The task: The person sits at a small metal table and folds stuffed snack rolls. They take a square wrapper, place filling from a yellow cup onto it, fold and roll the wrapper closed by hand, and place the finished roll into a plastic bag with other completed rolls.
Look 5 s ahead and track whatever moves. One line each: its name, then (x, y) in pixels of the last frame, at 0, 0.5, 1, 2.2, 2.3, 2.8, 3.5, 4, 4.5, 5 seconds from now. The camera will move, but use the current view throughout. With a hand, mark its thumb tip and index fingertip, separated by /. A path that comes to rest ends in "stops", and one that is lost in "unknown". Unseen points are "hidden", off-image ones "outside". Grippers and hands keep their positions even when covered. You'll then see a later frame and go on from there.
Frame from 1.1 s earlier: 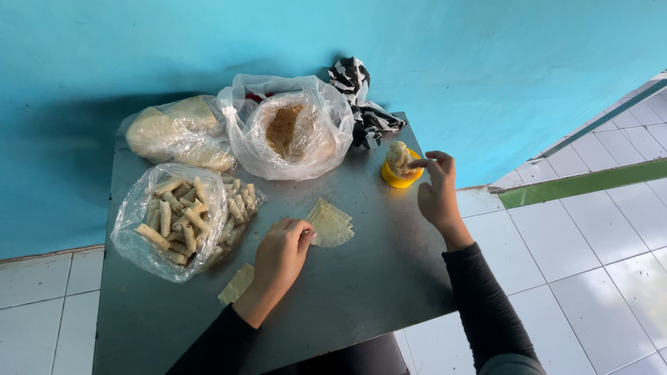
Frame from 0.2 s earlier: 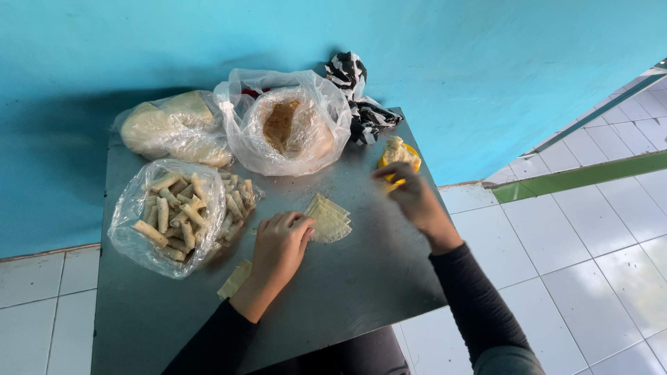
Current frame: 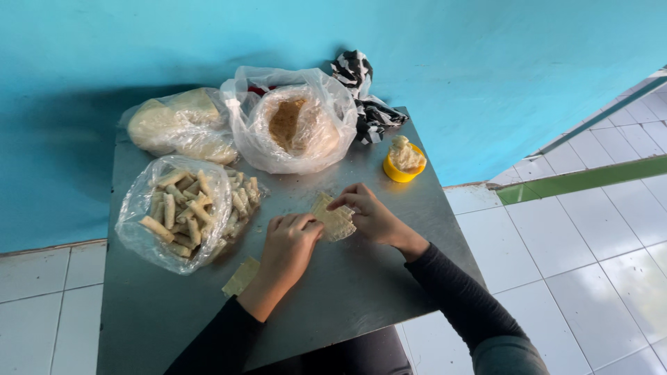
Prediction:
left hand: (319, 235)/(321, 226) (318, 236)/(323, 230) (317, 236)/(322, 229) (315, 239)/(322, 231) (315, 239)/(323, 231) (314, 239)/(322, 233) (319, 233)/(316, 226) (295, 200)/(298, 195) (275, 191)/(276, 176) (322, 215)/(318, 209)
right hand: (358, 219)/(332, 208) (370, 205)/(347, 190) (424, 176)/(399, 158) (352, 221)/(321, 213) (352, 219)/(321, 214) (350, 198)/(319, 195) (364, 226)/(330, 216) (354, 205)/(340, 195) (295, 217)/(295, 211) (336, 219)/(337, 214)

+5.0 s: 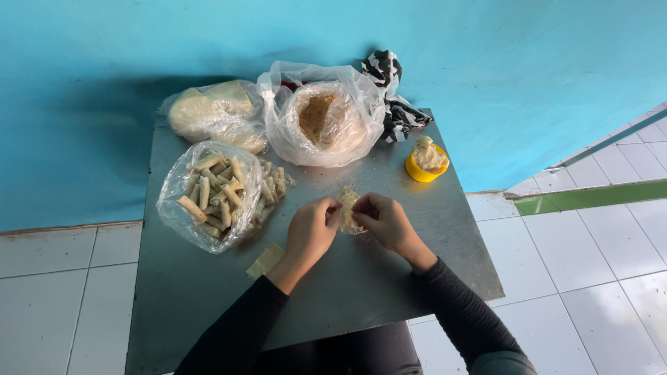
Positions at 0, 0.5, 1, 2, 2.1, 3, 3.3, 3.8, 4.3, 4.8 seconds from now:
small clear plastic spoon: hidden hidden hidden (320, 115) (314, 115) (327, 123) (327, 128) (329, 120) (364, 205) (358, 218)
left hand: (341, 211)/(338, 204) (341, 219)/(338, 214) (339, 217)/(342, 214) (343, 222)/(336, 217) (342, 221)/(338, 216) (343, 225)/(337, 212) (338, 221)/(336, 213) stops
right hand: (355, 215)/(355, 211) (356, 221)/(356, 215) (363, 175)/(354, 164) (328, 118)/(327, 112) (322, 121)/(319, 112) (347, 121)/(338, 122) (344, 123)/(335, 125) (369, 124)/(355, 123) (404, 200)/(388, 200) (395, 214)/(379, 214)

